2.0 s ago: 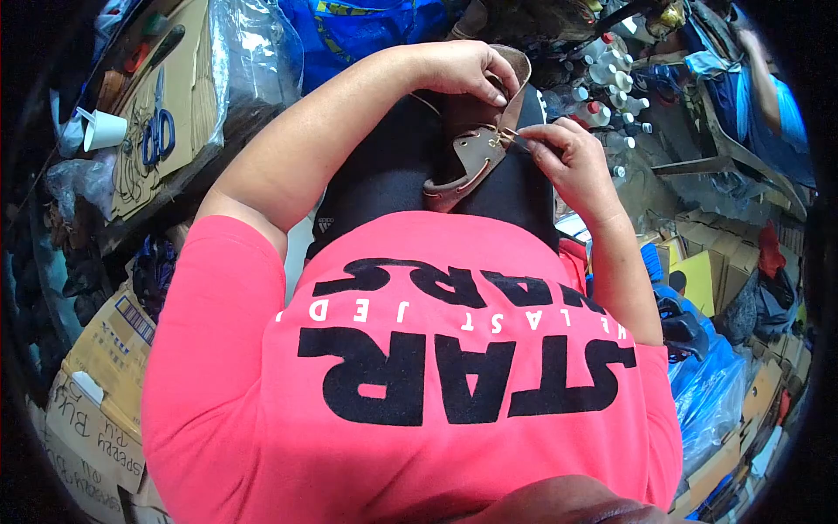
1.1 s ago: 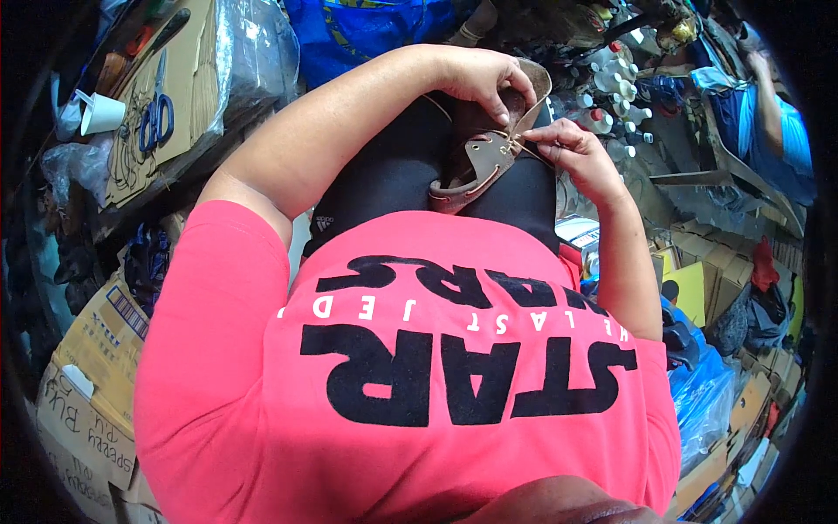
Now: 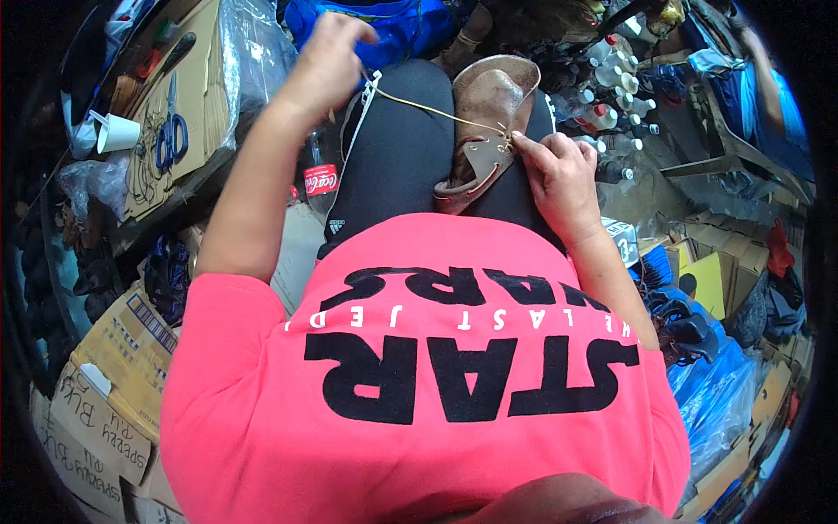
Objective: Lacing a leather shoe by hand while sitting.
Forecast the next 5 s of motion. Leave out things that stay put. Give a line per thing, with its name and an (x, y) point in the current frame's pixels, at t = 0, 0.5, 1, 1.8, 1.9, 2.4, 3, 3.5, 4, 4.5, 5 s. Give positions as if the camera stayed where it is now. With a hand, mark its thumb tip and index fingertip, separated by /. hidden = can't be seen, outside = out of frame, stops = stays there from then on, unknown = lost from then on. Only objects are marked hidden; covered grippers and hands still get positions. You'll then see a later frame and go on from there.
tan lace cord: (458, 121) (456, 129) (499, 128) (503, 129) (502, 129) (507, 136) (519, 134) (498, 131) (515, 140) (495, 123) (501, 124)
left hand: (342, 45)/(370, 31) (385, 82)/(405, 75) (469, 115)/(487, 114) (480, 129)/(491, 124) (476, 129)/(488, 119) (489, 128)/(487, 119) (497, 130)/(495, 124) (455, 121)/(460, 117) (520, 103)/(521, 116) (191, 89)/(190, 87) (449, 130)/(459, 100)
right hand: (533, 162)/(518, 139) (530, 164)/(518, 139) (548, 148)/(522, 133) (534, 147)/(520, 128) (530, 150)/(522, 127) (521, 134)/(523, 131) (574, 116)/(581, 109) (536, 133)/(533, 132) (619, 69)/(594, 66) (645, 186)/(643, 178) (557, 163)/(558, 151)

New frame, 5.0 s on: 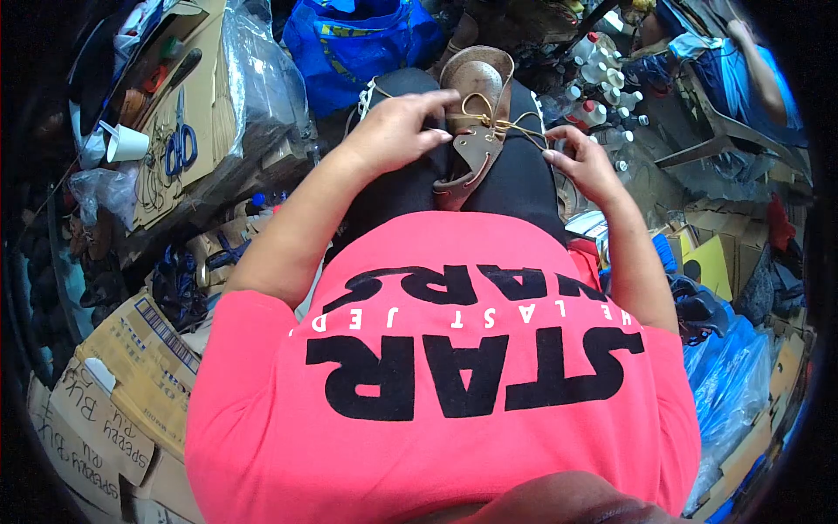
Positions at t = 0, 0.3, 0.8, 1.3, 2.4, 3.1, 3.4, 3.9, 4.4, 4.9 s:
brown leather shoe upper: (477, 127) (472, 125) (476, 130) (481, 133) (479, 134) (481, 125) (479, 120) (480, 122) (476, 120) (507, 110)
tan lace cord: (490, 122) (488, 121) (497, 127) (491, 126) (487, 130) (492, 123) (491, 122) (494, 126) (495, 128) (509, 132)
left hand: (442, 129)/(448, 102) (290, 93)/(291, 104) (481, 107)/(489, 67) (493, 119)/(492, 106) (480, 123)/(499, 110) (350, 20)/(365, 46) (344, 33)/(344, 68) (352, 37)/(355, 72) (474, 176)/(449, 118) (464, 143)/(474, 124)
right hand: (547, 155)/(548, 144) (594, 161)/(604, 163) (540, 122)/(536, 113) (515, 130)/(511, 123) (507, 128)/(505, 126) (591, 88)/(564, 87) (587, 96)/(581, 125) (598, 94)/(588, 121) (505, 88)/(507, 47) (542, 107)/(543, 106)

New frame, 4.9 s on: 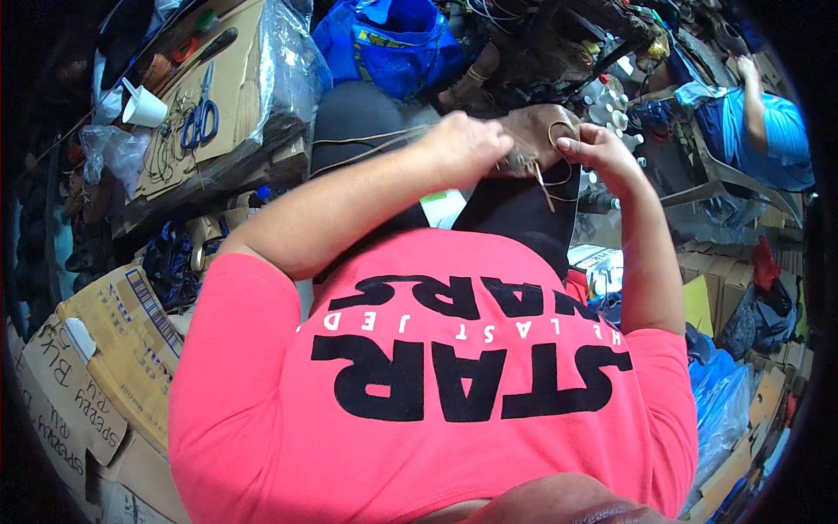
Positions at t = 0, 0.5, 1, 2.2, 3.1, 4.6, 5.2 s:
brown leather shoe upper: (526, 140) (501, 148) (514, 140) (499, 156) (501, 156) (500, 157) (497, 148)
tan lace cord: (526, 160) (508, 176) (527, 168) (518, 163) stops
left hand: (482, 165)/(494, 148) (466, 197)/(469, 175) (502, 195)/(497, 174) (525, 151)/(522, 124) (514, 141)/(529, 137) (509, 155)/(534, 137) (448, 124)/(456, 96)
right hand: (559, 141)/(558, 141) (522, 139)/(528, 141) (532, 132)/(531, 126) (542, 189)/(560, 195) (545, 177)/(534, 164) (544, 175)/(529, 162) (529, 154)/(538, 132)

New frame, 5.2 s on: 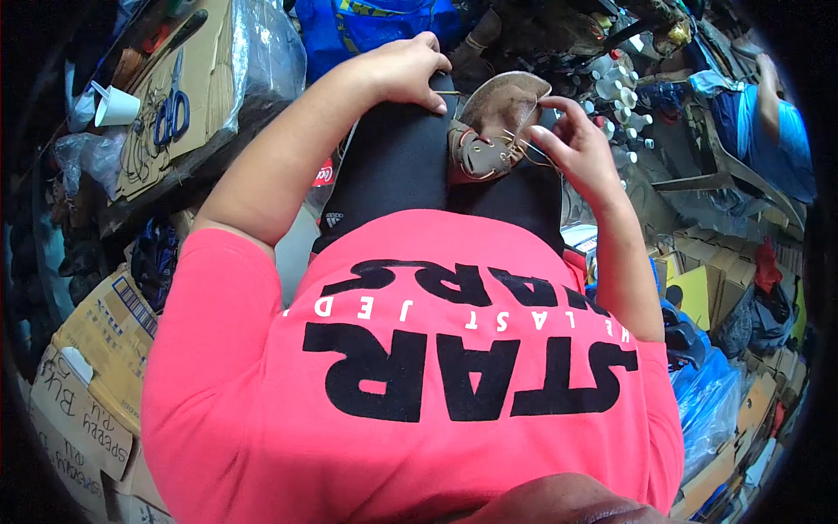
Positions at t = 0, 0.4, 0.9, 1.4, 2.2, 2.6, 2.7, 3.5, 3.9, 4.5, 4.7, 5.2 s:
tan lace cord: (512, 144) (446, 101) (462, 92) (497, 130) (511, 144) (514, 147) (514, 148) (512, 144) (519, 148) (510, 148) (506, 143) (493, 166)
left hand: (440, 100)/(450, 68) outside/(366, 5) outside (441, 108)/(464, 104) (482, 124)/(503, 126) (501, 127)/(512, 128) (498, 129)/(510, 130) (488, 129)/(482, 120) (501, 131)/(501, 127) (497, 131)/(499, 129) (474, 128)/(476, 126) (559, 155)/(544, 173)
right hand: (530, 136)/(541, 111) (519, 129)/(542, 108) (519, 129)/(540, 108) (535, 161)/(531, 146) (541, 153)/(529, 142) (536, 149)/(525, 138) (536, 153)/(525, 139) (538, 149)/(541, 151) (549, 173)/(555, 172) (533, 148)/(527, 137) (547, 154)/(538, 146) (590, 95)/(566, 101)

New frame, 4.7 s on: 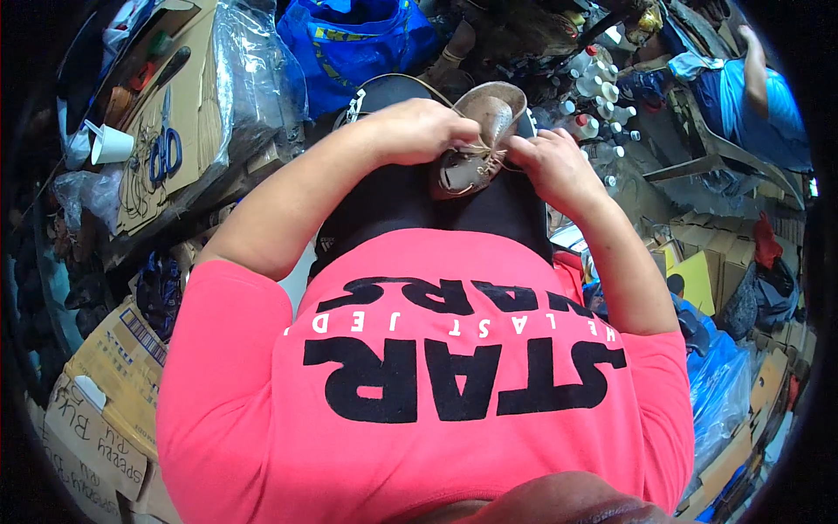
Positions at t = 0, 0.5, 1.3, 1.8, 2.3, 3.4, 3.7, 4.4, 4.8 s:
brown leather shoe upper: (479, 139) (473, 155) (480, 140) (476, 138) (479, 147) (480, 147) (480, 146) (479, 138) (479, 137)
tan lace cord: (487, 153) (469, 180) (488, 150) (491, 150) (494, 154) (489, 153) (489, 153) stops
left hand: (455, 143)/(457, 140) (531, 163)/(519, 182) (429, 156)/(440, 131) (455, 124)/(476, 82) (494, 148)/(498, 130) (481, 144)/(500, 131) (487, 133)/(504, 101) (366, 8)/(374, 48) (354, 45)/(338, 80)
right hand: (529, 160)/(519, 153) (560, 98)/(536, 107) (520, 173)/(520, 157) (559, 151)/(553, 140) (521, 157)/(519, 147) (510, 163)/(506, 157) (500, 157)/(506, 151) (587, 113)/(579, 140) (611, 149)/(606, 185)

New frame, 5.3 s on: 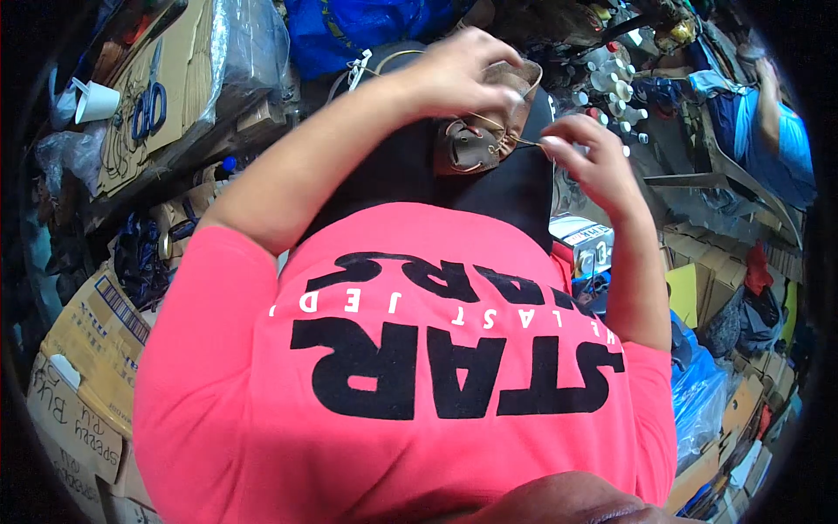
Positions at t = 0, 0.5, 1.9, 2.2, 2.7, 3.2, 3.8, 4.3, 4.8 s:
left hand: (509, 98)/(513, 58) (522, 115)/(529, 88) (500, 124)/(533, 107) (495, 71)/(525, 59) (456, 107)/(461, 105) (475, 116)/(493, 115) (478, 118)/(496, 117) (487, 125)/(502, 121) (499, 133)/(500, 120)
right hand: (547, 144)/(551, 140) (558, 168)/(565, 172) (537, 144)/(526, 133) (527, 148)/(524, 132) (529, 164)/(520, 140) (538, 144)/(523, 132) (537, 145)/(523, 134) (536, 151)/(522, 135) (520, 141)/(520, 133)

